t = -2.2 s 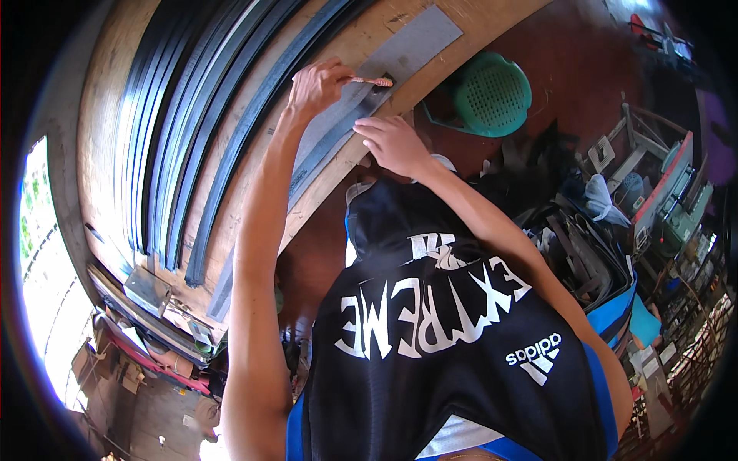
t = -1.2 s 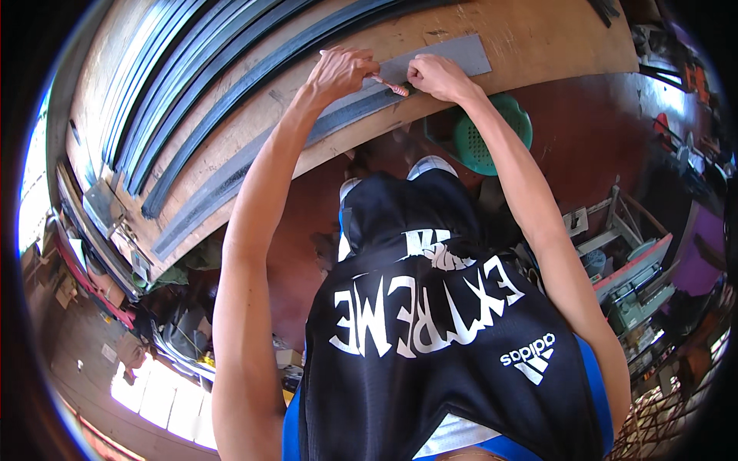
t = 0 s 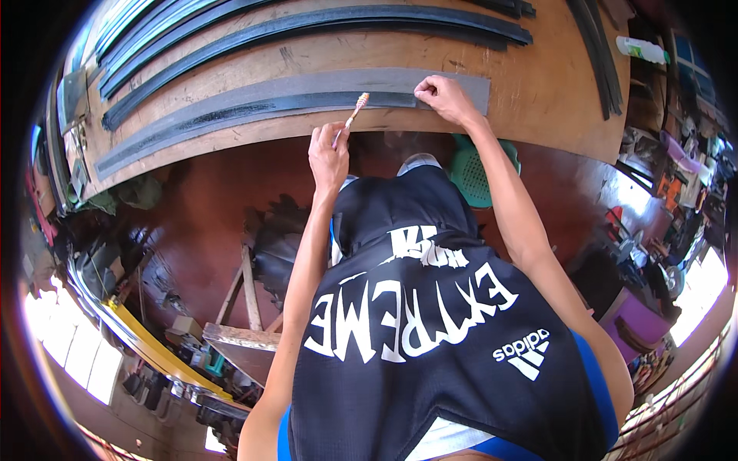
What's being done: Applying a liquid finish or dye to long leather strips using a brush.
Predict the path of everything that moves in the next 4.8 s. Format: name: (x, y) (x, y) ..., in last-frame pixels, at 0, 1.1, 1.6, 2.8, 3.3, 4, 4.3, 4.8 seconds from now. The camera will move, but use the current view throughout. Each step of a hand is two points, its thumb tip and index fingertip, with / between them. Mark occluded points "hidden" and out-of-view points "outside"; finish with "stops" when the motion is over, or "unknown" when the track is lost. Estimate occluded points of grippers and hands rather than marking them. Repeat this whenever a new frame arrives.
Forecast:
toothbrush applicator: (352, 116) (345, 115) (379, 116) (405, 118) (339, 144) (353, 113) (355, 114) (305, 118)
left hand: (345, 130)/(342, 128) (339, 129)/(339, 126) (368, 129)/(371, 127) (399, 130)/(399, 129) (340, 156)/(339, 156) (348, 122)/(344, 123) (348, 122)/(346, 123) (300, 130)/(301, 129)
right hand: (418, 94)/(421, 95) (323, 91)/(319, 83) (326, 89)/(321, 85) (325, 91)/(322, 87) (391, 66)/(391, 62) (417, 92)/(423, 92) stops

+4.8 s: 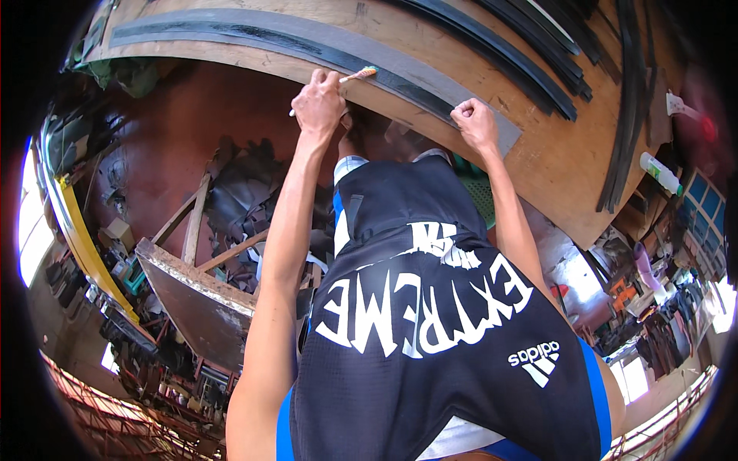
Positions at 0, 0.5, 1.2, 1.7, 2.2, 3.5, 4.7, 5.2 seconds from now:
toothbrush applicator: (346, 78) (297, 77) (123, 28) hidden hidden hidden (106, 43) (234, 15)
long black leather strip: (297, 45) (301, 46) (267, 28) (267, 28) (267, 28) (267, 28) (267, 28) (300, 67)
left hand: (334, 87)/(336, 87) (293, 87)/(286, 95) (125, 36)/(125, 35) outside unknown
right hand: (455, 111)/(460, 114) (461, 107)/(460, 114) outside unknown

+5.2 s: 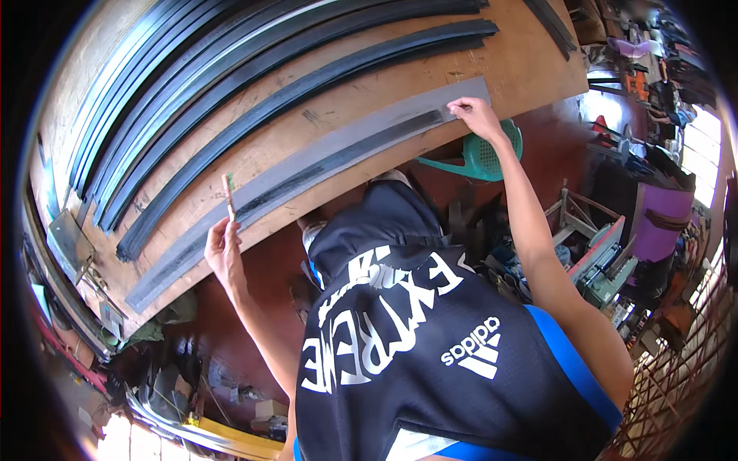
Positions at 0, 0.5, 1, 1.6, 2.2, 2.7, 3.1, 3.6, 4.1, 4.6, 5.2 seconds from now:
toothbrush applicator: (231, 207) (312, 192) (346, 161) (338, 169) (330, 179) (303, 195) (316, 188) (354, 161) (330, 171) (376, 149) (243, 225)
long black leather strip: (288, 184) (268, 192) (265, 190) (267, 187) (272, 184) (271, 183) (269, 183) (269, 184) (269, 186) (267, 185) (270, 178)
left hand: (231, 223)/(231, 220) (312, 202)/(308, 197) (335, 173)/(337, 169) (322, 188)/(327, 180) (319, 196)/(320, 196) (304, 208)/(305, 208) (316, 200)/(317, 200) (350, 179)/(351, 170) (329, 186)/(331, 180) (366, 165)/(367, 160) (244, 237)/(244, 233)
right hand: (454, 107)/(452, 105) (440, 121)/(441, 121) (438, 119)/(439, 121) (437, 117)/(438, 121) (437, 117)/(437, 119) (437, 116)/(437, 119) (436, 116)/(437, 119) (431, 118)/(432, 120) (432, 118)/(432, 120) (431, 118)/(432, 120) (425, 117)/(426, 120)

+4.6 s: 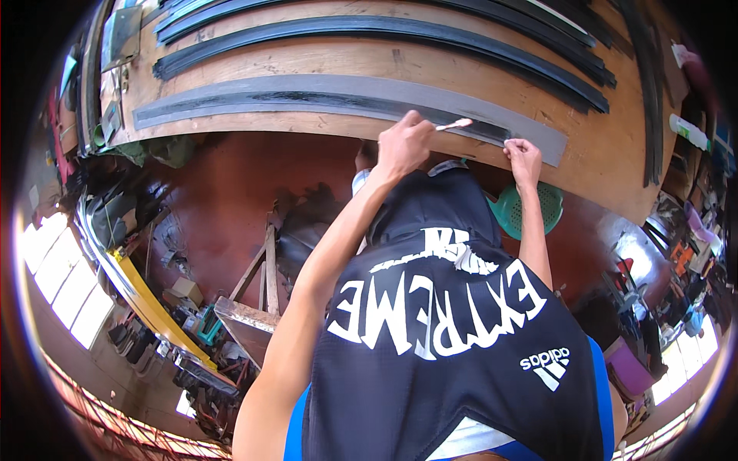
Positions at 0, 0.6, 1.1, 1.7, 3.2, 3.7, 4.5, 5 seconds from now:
toothbrush applicator: (444, 127) (281, 109) (291, 110) (226, 109) (156, 122) (147, 125) stops
long black leather strip: (325, 99) (320, 97) (322, 99) (317, 91) (218, 32) (220, 29) (245, 28) (232, 10)
left hand: (425, 134)/(430, 131) (274, 119)/(276, 116) (279, 123)/(283, 120) (222, 122)/(224, 119) (163, 111)/(165, 113) (152, 110)/(152, 115) (144, 119)/(147, 119) (149, 120)/(152, 115)

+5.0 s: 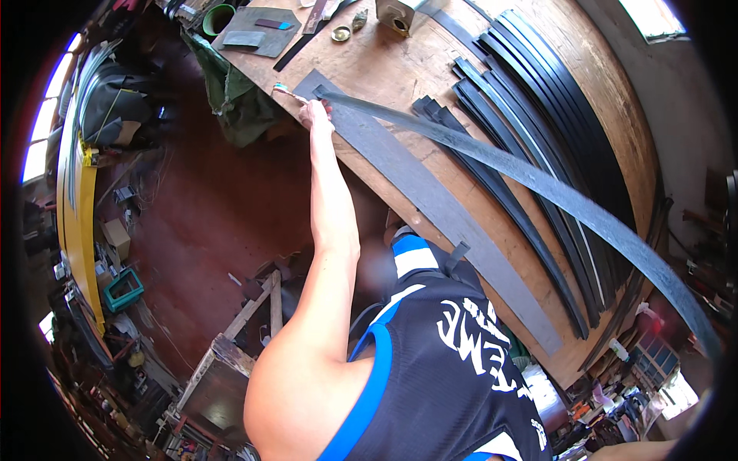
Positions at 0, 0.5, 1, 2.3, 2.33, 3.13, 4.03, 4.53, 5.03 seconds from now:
toothbrush applicator: (294, 96) (295, 95) (295, 92) (423, 143) (424, 142) outside outside outside outside
long black leather strip: (525, 173) (533, 176) hidden (560, 272) (560, 272) (546, 220) (581, 193) (585, 181) (552, 160)
left hand: (313, 103)/(319, 100) (319, 99)/(322, 98) (318, 95)/(322, 96) (430, 168)/(426, 166) (430, 168)/(426, 165) (406, 34)/(400, 30) outside outside (471, 2)/outside

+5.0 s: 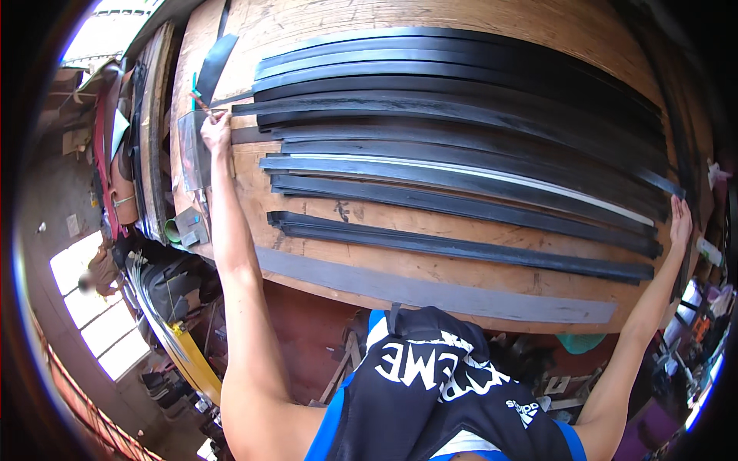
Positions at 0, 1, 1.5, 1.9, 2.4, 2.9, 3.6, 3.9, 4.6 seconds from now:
toothbrush applicator: (204, 108) (213, 107) (189, 164) (209, 264) (276, 223) (290, 206) (207, 264) (209, 259) (216, 262)
long black leather strip: (455, 113) (489, 128) (497, 115) hidden hidden hidden hidden hidden hidden
long black leather strip: hidden hidden hidden hidden (446, 243) (431, 239) (471, 281) (478, 264) (446, 290)
left hand: (229, 111)/(222, 111) (226, 118)/(225, 114) (210, 174)/(208, 171) (219, 266)/(216, 263) (291, 233)/(289, 230) (305, 215)/(296, 213) (240, 273)/(230, 260) (233, 262)/(226, 254) (231, 263)/(228, 262)
right hand: (684, 200)/(679, 196) (670, 191)/(669, 188) (669, 194)/(670, 191) (642, 220)/(636, 218) (492, 264)/(492, 257) (423, 271)/(424, 265) (516, 243)/(511, 238) (638, 272)/(638, 265) (604, 301)/(603, 300)

